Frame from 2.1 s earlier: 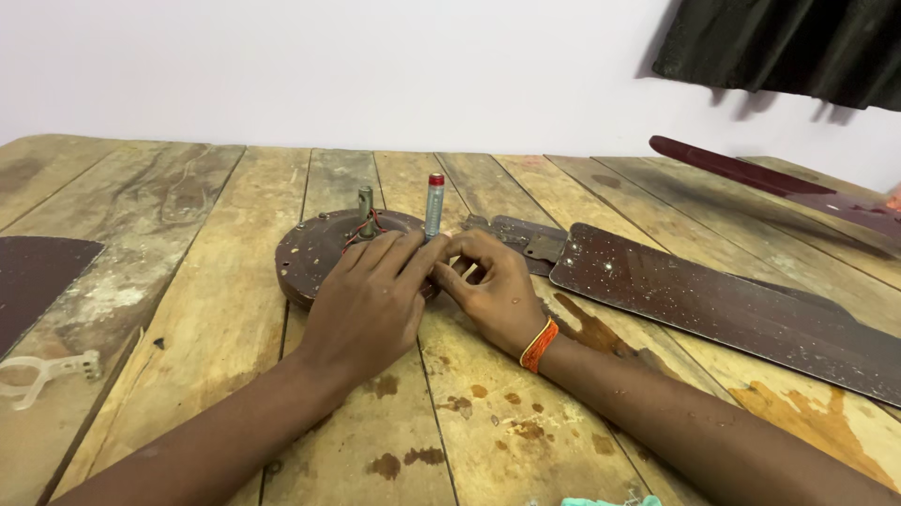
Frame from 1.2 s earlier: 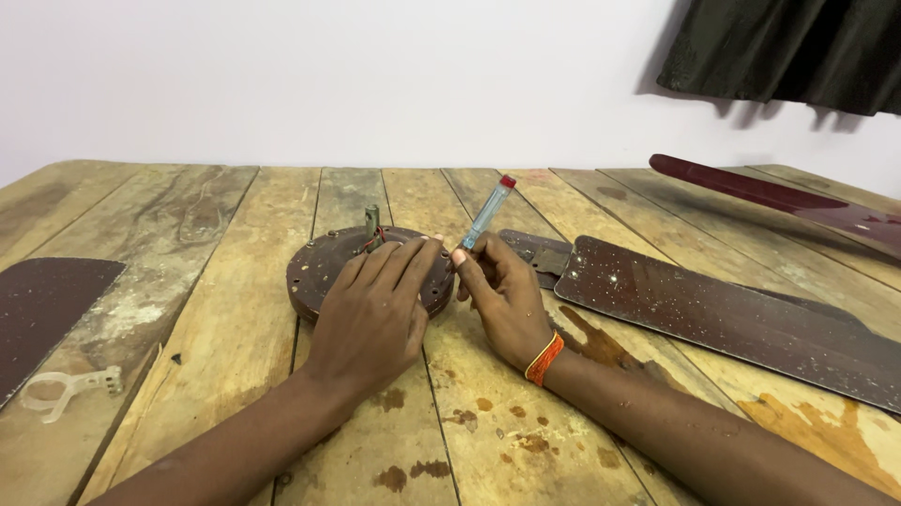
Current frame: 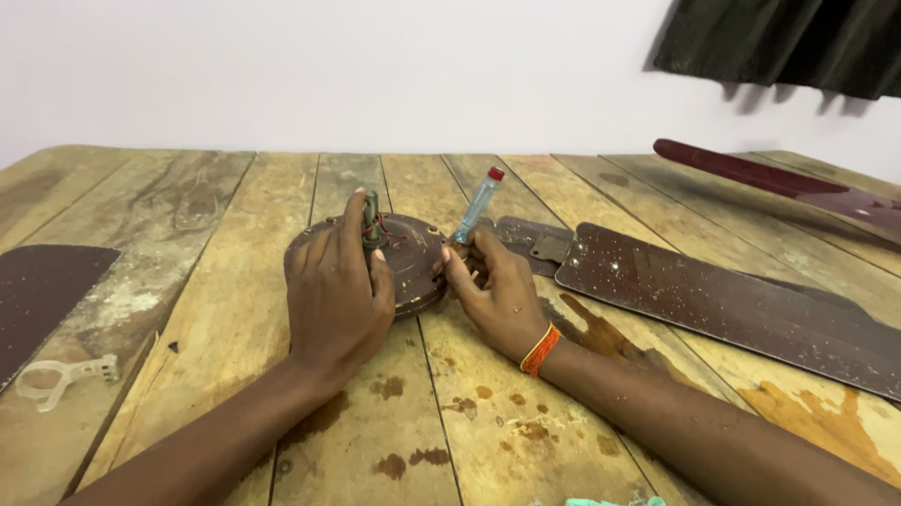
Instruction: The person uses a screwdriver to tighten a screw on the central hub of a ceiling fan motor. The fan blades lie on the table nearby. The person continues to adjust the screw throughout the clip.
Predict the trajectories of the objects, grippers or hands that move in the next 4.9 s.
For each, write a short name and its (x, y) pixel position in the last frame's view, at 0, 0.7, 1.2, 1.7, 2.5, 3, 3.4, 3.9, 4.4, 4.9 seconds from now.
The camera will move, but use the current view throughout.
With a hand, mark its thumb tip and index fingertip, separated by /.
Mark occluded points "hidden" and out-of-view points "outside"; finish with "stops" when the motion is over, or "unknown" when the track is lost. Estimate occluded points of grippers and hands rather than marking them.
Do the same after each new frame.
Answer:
clear screwdriver with red cap: (472, 215) (492, 218) (468, 220) (459, 233) (450, 227) (429, 216) stops
left hand: (376, 259)/(352, 197) (378, 259)/(364, 205) (375, 264)/(363, 204) (384, 274)/(387, 215) (417, 291)/(429, 224) (405, 289)/(430, 222) (404, 287)/(430, 224) (402, 283)/(425, 221) (408, 286)/(426, 220) (410, 296)/(424, 229)
right hand: (444, 255)/(458, 265) (466, 245)/(480, 252) (444, 262)/(447, 260) (430, 278)/(440, 278) (421, 280)/(427, 268) (421, 285)/(419, 270) (419, 286)/(416, 268) (418, 287)/(418, 283) stops

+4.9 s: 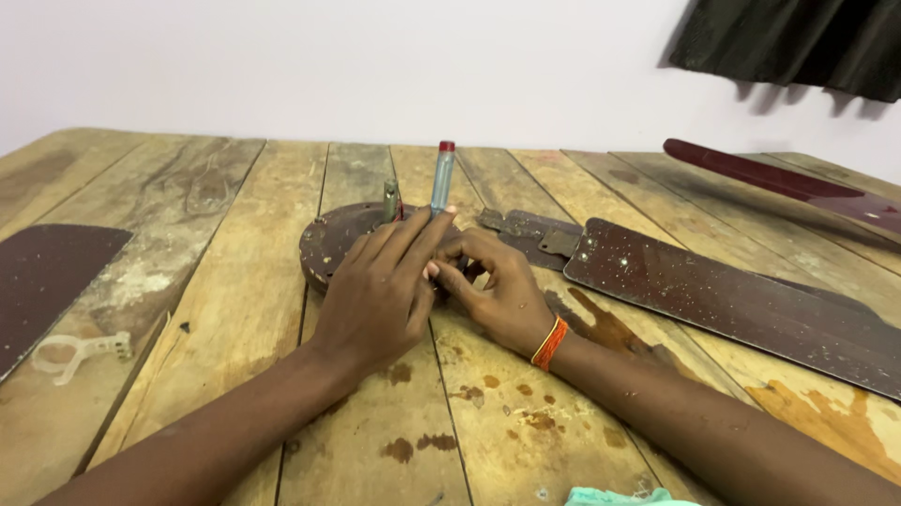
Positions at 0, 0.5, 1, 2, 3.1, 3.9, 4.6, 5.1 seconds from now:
clear screwdriver with red cap: (439, 193) (441, 190) (446, 194) (451, 197) (466, 201) (459, 200) stops
left hand: (423, 275)/(439, 208) (411, 267)/(443, 206) (423, 275)/(444, 212) (425, 277)/(447, 212) (417, 268)/(457, 218) stops

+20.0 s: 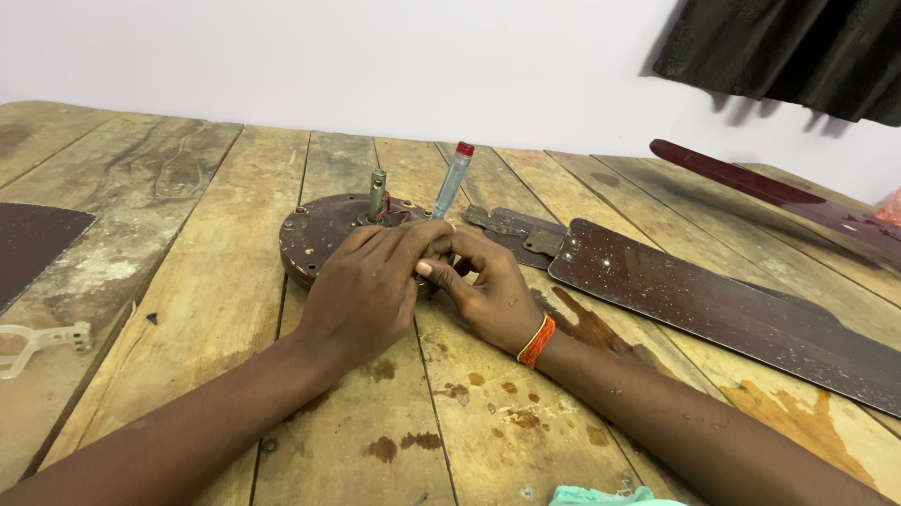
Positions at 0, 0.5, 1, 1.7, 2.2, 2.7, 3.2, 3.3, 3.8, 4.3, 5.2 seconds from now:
clear screwdriver with red cap: (446, 193) (444, 193) (439, 192) (427, 189) (422, 187) (423, 189) (423, 190) (423, 189) (429, 194) stops
left hand: (408, 270)/(436, 222) (407, 273)/(434, 221) (406, 274)/(435, 218) (403, 280)/(427, 213) (395, 280)/(420, 213) (401, 297)/(425, 217) (418, 306)/(424, 221) (415, 306)/(423, 222) (414, 308)/(433, 224) stops
right hand: (423, 267)/(420, 261) (426, 264)/(422, 257) (426, 261)/(423, 252) (420, 261)/(418, 253) (417, 258)/(412, 253) (420, 257)/(410, 243) (422, 260)/(410, 252) (423, 259)/(411, 256) (428, 264)/(415, 253) (424, 266)/(413, 261) (428, 266)/(419, 266)

